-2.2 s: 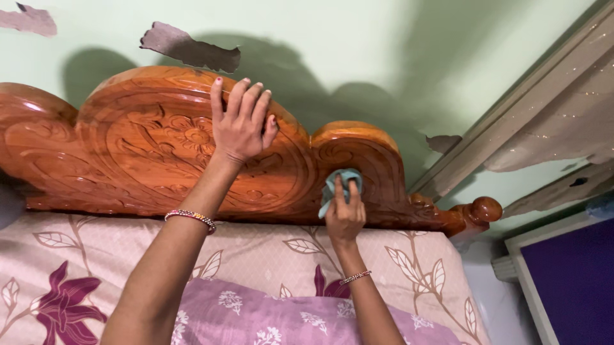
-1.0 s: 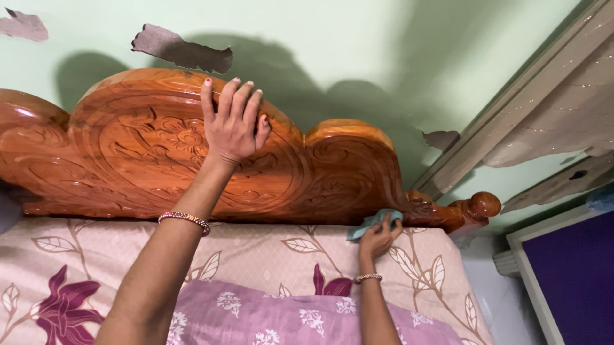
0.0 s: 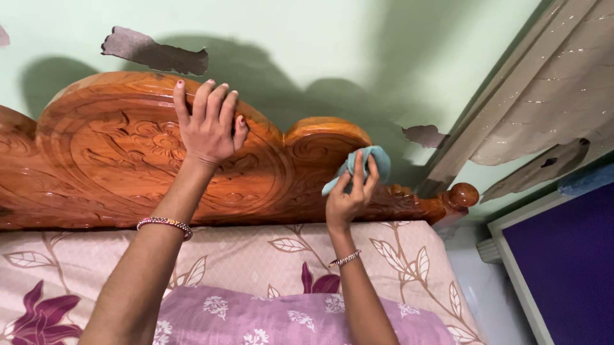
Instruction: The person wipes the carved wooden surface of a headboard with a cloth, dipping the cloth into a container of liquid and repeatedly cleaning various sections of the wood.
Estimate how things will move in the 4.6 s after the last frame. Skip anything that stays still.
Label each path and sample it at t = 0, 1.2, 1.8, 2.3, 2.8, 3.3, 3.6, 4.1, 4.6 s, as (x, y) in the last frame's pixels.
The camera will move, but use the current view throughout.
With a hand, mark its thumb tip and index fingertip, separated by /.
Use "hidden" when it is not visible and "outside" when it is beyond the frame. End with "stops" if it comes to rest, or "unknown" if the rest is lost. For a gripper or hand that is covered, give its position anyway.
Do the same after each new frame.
teal cloth: (361, 168) (383, 190) (376, 170) (320, 134) (303, 135) (301, 142) (308, 141) (317, 132) (324, 128)
left hand: (239, 114)/(230, 91) (241, 114)/(231, 92) (241, 115)/(231, 92) (240, 117)/(231, 93) (239, 117)/(230, 93) (241, 119)/(230, 95) (249, 119)/(236, 94) (9, 176)/outside outside
right hand: (350, 173)/(362, 155) (389, 193)/(383, 180) (386, 158)/(386, 145) (305, 132)/(298, 108) (279, 138)/(278, 100) (279, 161)/(273, 128) (279, 142)/(272, 115) (295, 137)/(289, 119) (303, 136)/(299, 119)

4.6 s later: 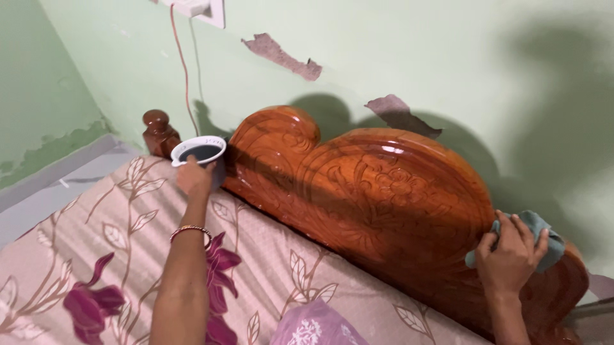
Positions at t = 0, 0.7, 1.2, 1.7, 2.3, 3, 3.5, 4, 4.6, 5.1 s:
teal cloth: (526, 238) (525, 244) (563, 310) outside outside outside outside (576, 326) outside (547, 260)
grey plastic mug with white rim: (202, 159) (235, 89) (512, 252) outside outside outside outside outside (524, 333) outside
left hand: (216, 167)/(192, 162) (236, 95)/(207, 91) (421, 234)/(403, 184) outside/(493, 314) outside/(502, 328) outside/(493, 326) outside/(488, 324) outside/(481, 324) (469, 333)/(464, 296) (522, 247)/(492, 213)
right hand: (498, 234)/(500, 218) (500, 239)/(502, 223) outside outside outside/(518, 330) outside outside/(489, 344) (545, 299)/(549, 317) outside (571, 245)/(576, 232)

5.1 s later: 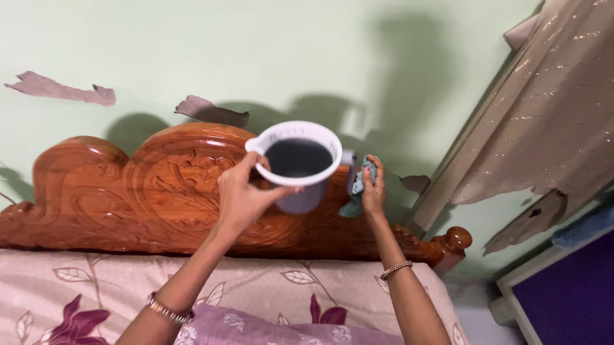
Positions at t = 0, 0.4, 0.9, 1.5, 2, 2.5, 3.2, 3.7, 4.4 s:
teal cloth: (359, 187) (383, 212) (373, 196) (379, 208) (418, 220) (394, 219) (408, 234) (423, 240) (438, 224)
grey plastic mug with white rim: (298, 165) (338, 115) (339, 126) (340, 130) stops
left hand: (297, 192)/(270, 174) (351, 130)/(322, 126) (351, 139)/(327, 131) (353, 143)/(329, 134) stops
right hand: (366, 169)/(368, 157) (391, 196)/(407, 190) (380, 189)/(378, 181) (382, 204)/(381, 199) (419, 217)/(428, 218) (404, 212)/(400, 211) (415, 233)/(419, 225) (430, 242)/(430, 230) (433, 219)/(439, 217)

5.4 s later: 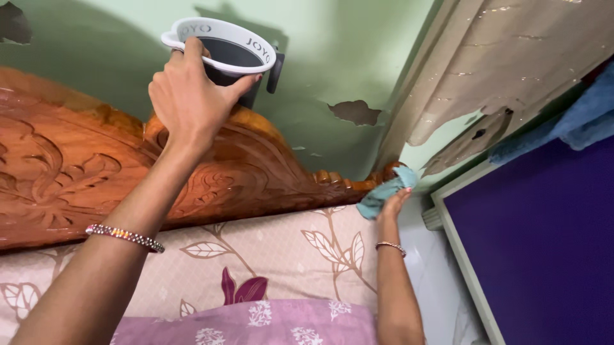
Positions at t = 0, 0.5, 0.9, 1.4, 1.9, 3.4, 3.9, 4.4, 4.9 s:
teal cloth: (386, 193) (385, 196) (351, 179) (338, 185) (318, 179) (354, 217) (313, 203) (307, 205) (306, 206)
grey plastic mug with white rim: (225, 56) (226, 57) (229, 58) (225, 61) (230, 65) stops
left hand: (252, 76)/(199, 56) (255, 75)/(200, 54) (258, 78)/(205, 58) (256, 84)/(204, 67) (259, 88)/(208, 68) stops
right hand: (409, 186)/(410, 184) (391, 192)/(404, 195) (355, 177)/(361, 179) (340, 183)/(343, 181) (312, 186)/(313, 178) (371, 165)/(361, 164) (314, 180)/(318, 172) (317, 180)/(321, 171) (313, 172)/(314, 167)

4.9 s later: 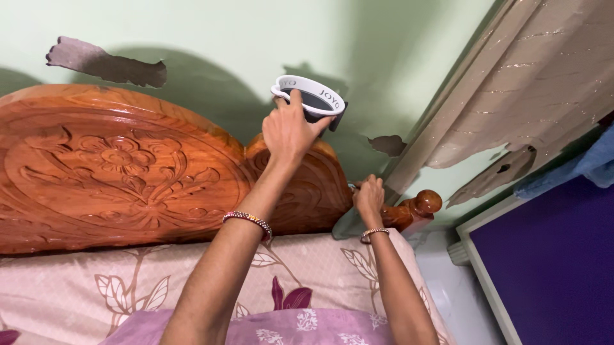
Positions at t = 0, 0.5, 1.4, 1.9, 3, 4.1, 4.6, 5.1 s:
teal cloth: (347, 218) (350, 220) (341, 201) (342, 203) (330, 163) (333, 165) (333, 174) (309, 155)
grey plastic mug with white rim: (310, 101) (309, 101) (308, 98) (306, 100) (306, 100) (305, 102) (303, 84) (104, 17)
left hand: (332, 117)/(295, 101) (331, 117)/(292, 99) (330, 115)/(292, 100) (329, 117)/(291, 102) (327, 115)/(290, 99) (328, 118)/(290, 102) (323, 105)/(286, 90) (152, 39)/(85, 17)
right hand: (354, 188)/(355, 184) (359, 198)/(356, 190) (346, 177)/(345, 168) (350, 178)/(351, 174) (334, 149)/(335, 142) (338, 156)/(337, 147) (342, 161)/(342, 154) (244, 146)/(244, 135)

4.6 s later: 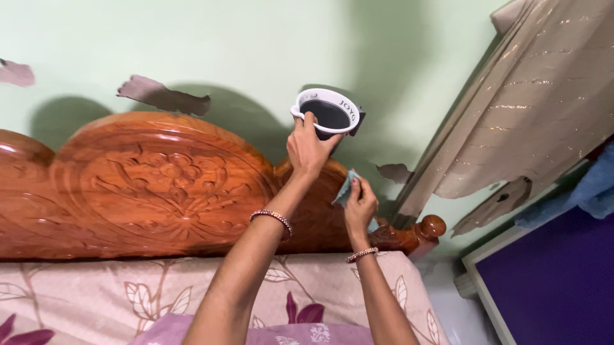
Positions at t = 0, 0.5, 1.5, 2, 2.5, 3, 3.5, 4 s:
teal cloth: (348, 192) (332, 172) (280, 171) (339, 186) (292, 169) (350, 202) (325, 194) (309, 190)
grey plastic mug with white rim: (326, 115) (181, 63) (159, 68) (163, 68) (170, 69) stops
left hand: (342, 132)/(312, 120) (213, 79)/(168, 63) (191, 83)/(143, 73) (195, 84)/(148, 72) (199, 86)/(153, 74) stops
right hand: (356, 180)/(356, 174) (278, 164)/(278, 155) (271, 168)/(272, 156) (350, 178)/(351, 164) (294, 175)/(299, 155) (357, 209)/(363, 201) (303, 206)/(316, 190) (287, 199)/(298, 187)

